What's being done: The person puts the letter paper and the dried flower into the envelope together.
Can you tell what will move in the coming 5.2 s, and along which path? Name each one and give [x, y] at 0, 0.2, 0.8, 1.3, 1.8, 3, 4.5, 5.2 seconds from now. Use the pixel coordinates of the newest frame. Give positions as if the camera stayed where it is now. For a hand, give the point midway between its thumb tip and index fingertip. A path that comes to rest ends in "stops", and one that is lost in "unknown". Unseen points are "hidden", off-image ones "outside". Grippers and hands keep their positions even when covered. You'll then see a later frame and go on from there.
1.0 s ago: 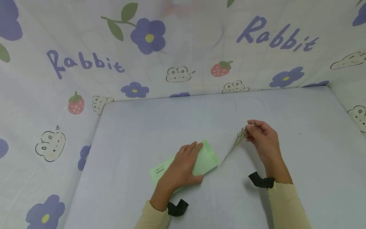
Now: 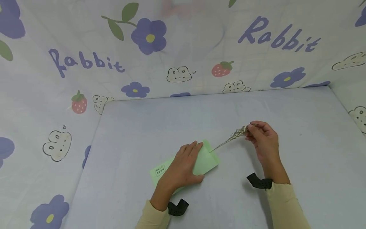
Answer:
dried flower sprig: [231, 139] [228, 139] [226, 140] [225, 140] [223, 142] [220, 143] [216, 145] [214, 147]
right hand: [246, 124] [243, 125] [241, 126] [239, 126] [238, 127] [234, 129] [230, 132] [228, 133]

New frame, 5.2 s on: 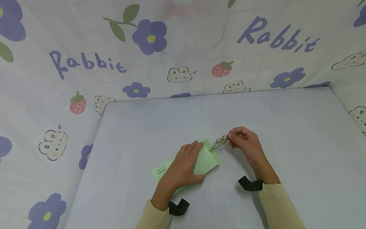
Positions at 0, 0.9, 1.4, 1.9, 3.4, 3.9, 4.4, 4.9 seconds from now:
right hand: [228, 133] [222, 136] [221, 136] [220, 137] [216, 141] [214, 142] stops

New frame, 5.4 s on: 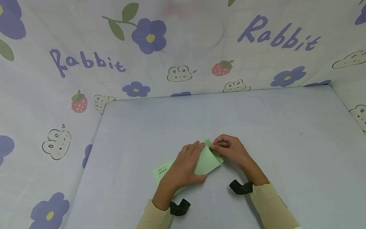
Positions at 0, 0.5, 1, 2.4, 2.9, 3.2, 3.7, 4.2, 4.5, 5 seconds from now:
right hand: [213, 143] [212, 145] [212, 145] [211, 148] [209, 150] [209, 150] [208, 151] [209, 151] [209, 153] [208, 154]

